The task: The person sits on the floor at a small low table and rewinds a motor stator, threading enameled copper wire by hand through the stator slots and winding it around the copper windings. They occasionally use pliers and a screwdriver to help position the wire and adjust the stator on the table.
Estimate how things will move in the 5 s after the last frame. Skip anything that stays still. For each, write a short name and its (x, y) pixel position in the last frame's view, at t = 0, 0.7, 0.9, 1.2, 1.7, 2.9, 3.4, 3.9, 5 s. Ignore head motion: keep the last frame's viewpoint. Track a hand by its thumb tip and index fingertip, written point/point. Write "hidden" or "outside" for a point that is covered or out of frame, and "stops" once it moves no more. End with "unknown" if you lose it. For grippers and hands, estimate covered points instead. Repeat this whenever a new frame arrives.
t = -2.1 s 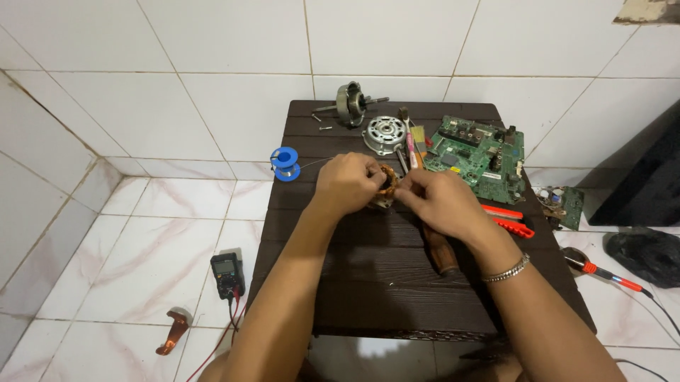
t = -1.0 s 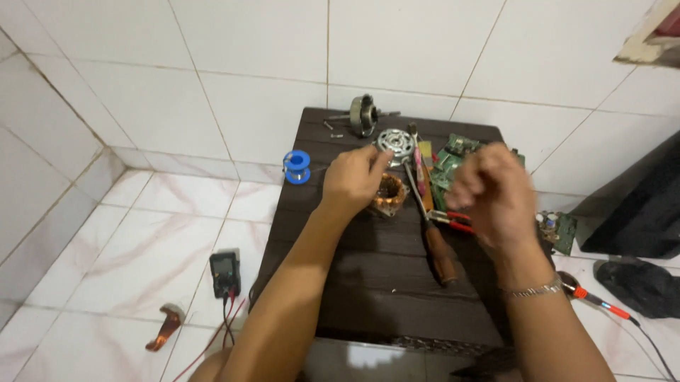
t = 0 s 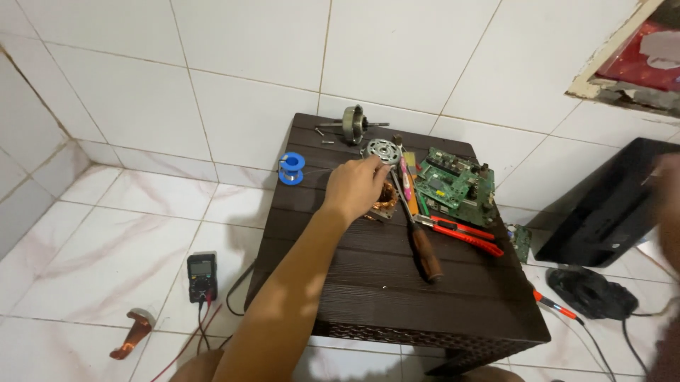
copper-wound motor stator: (384, 203) (389, 196) (388, 197) (389, 198) (392, 196) (408, 203) stops
thin enameled copper wire: hidden (401, 207) (410, 206) hidden hidden (390, 188) (402, 182) (410, 189) (412, 173)
left hand: (384, 170)/(376, 176) (393, 197)/(394, 174) (388, 225)/(396, 180) (388, 224)/(396, 181) (386, 222)/(396, 181) (360, 140)/(374, 160) (400, 155)/(409, 171) (373, 145)/(382, 162) (411, 162)/(422, 169)
right hand: (630, 175)/(631, 175) (405, 227)/(408, 223) (417, 225)/(415, 222) (427, 275)/(420, 285) (515, 280)/(497, 277) (397, 199)/(399, 206) (405, 195)/(409, 205) (426, 197)/(419, 202) (414, 184)/(408, 179)

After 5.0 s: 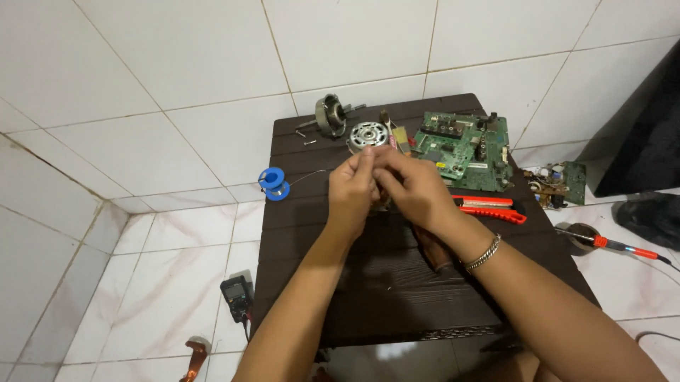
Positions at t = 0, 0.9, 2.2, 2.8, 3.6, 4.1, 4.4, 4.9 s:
thin enameled copper wire: (373, 161) (364, 175) (378, 155) (367, 165) (389, 166) (389, 172) (389, 171) (381, 173)
left hand: (369, 149)/(386, 151) (355, 154)/(376, 152) (378, 158)/(373, 156) (357, 147)/(382, 150) (387, 163)/(384, 165) (383, 171)/(379, 173) (384, 172)/(380, 171) (362, 171)/(361, 175)
right hand: (377, 173)/(369, 169) (373, 186)/(360, 168) (387, 157)/(381, 156) (374, 176)/(367, 172) (395, 172)/(404, 174) (401, 171)/(408, 175) (401, 176)/(405, 181) (405, 177)/(405, 180)

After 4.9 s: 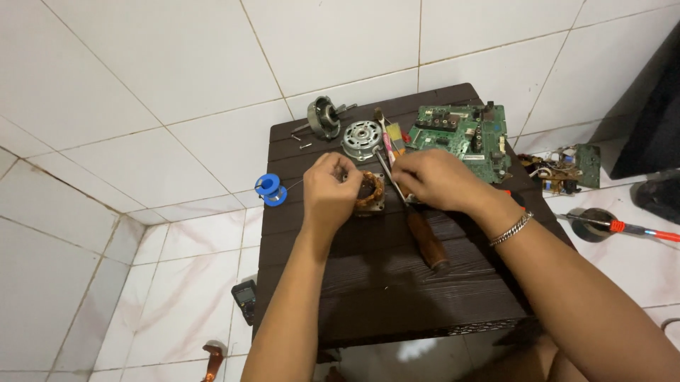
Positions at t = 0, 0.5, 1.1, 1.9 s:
thin enameled copper wire: (374, 173) (376, 172) (377, 172) (369, 150)
left hand: (355, 172)/(354, 176) (356, 179)/(353, 185) (357, 182)/(358, 186) (347, 156)/(346, 157)
right hand: (399, 176)/(399, 178) (399, 170)/(408, 175) (402, 176)/(407, 182) (420, 144)/(417, 153)

